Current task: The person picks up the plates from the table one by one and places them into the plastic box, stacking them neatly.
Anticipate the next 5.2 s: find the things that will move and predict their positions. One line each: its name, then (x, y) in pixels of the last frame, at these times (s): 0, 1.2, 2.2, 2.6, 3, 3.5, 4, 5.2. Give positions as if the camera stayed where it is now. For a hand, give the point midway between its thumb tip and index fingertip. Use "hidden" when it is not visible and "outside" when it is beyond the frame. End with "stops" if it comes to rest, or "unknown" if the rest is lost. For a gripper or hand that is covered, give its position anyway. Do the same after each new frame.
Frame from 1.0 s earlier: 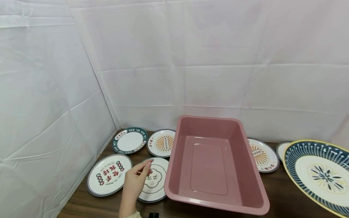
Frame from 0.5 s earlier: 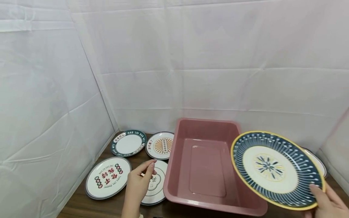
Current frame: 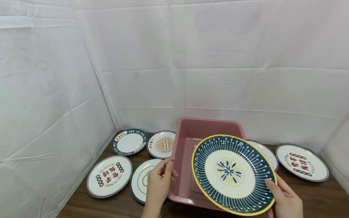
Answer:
blue patterned plate with yellow rim: (233, 174) (217, 180) (218, 139) (218, 136) (216, 139) (215, 144) (213, 148) (212, 160)
left hand: (174, 156) (185, 160) (187, 126) (188, 125) (188, 129) (188, 135) (188, 140) (190, 149)
right hand: (270, 173) (252, 168) (247, 131) (243, 129) (241, 133) (241, 139) (238, 144) (233, 160)

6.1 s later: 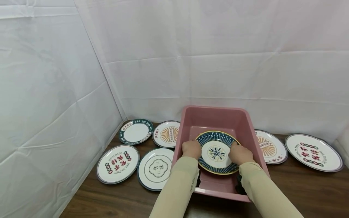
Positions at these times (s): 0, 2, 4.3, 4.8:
white plate with red characters: (313, 153) (313, 153) hidden (250, 151)
left hand: (197, 146) (154, 149) (158, 148) (167, 147)
right hand: (233, 149) (316, 169) unknown

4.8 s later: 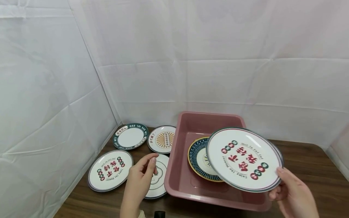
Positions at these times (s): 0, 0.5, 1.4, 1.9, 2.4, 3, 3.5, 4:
white plate with red characters: (244, 160) (219, 169) (215, 180) (211, 178) (216, 152) (217, 128) (219, 131) (216, 142)
left hand: (160, 154) (178, 157) (184, 165) (180, 163) (185, 140) (187, 120) (193, 122) (192, 138)
right hand: (273, 169) (248, 171) (244, 171) (241, 169) (244, 144) (244, 122) (244, 123) (237, 133)

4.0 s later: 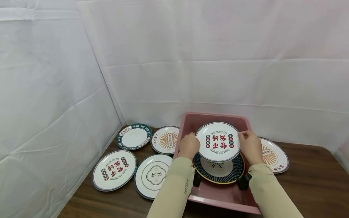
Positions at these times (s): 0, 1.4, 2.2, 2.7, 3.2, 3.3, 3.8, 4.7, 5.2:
white plate with red characters: (219, 142) (217, 158) (217, 158) (216, 159) (216, 163) stops
left hand: (196, 138) (196, 145) (196, 145) (197, 146) (196, 148) stops
right hand: (240, 133) (236, 154) (239, 147) (238, 149) (236, 160) (235, 160) (234, 159) (233, 160) (233, 150)

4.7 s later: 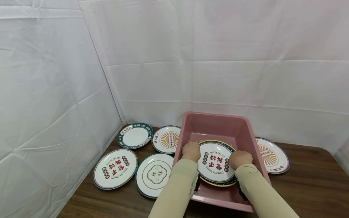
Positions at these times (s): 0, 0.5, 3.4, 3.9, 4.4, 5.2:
white plate with orange sunburst: (269, 156) (269, 156) (287, 170) (287, 165) (286, 158) (226, 171)
left hand: (196, 148) (197, 149) (156, 155) (160, 153) (177, 151) (196, 158)
right hand: (234, 160) (233, 150) (304, 180) unknown

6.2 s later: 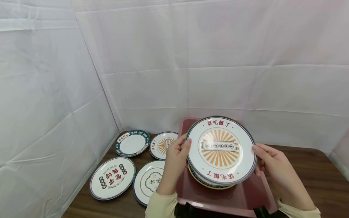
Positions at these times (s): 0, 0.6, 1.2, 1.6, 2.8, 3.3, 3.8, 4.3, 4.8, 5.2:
white plate with orange sunburst: (221, 150) (214, 135) (212, 145) (214, 156) (214, 164) stops
left hand: (192, 134) (191, 125) (190, 136) (194, 146) (196, 152) (197, 152) (200, 144) (155, 145) (142, 190) (144, 195)
right hand: (248, 146) (238, 133) (235, 142) (235, 155) (234, 162) (233, 162) (229, 152) (265, 142) (268, 172) (270, 172)

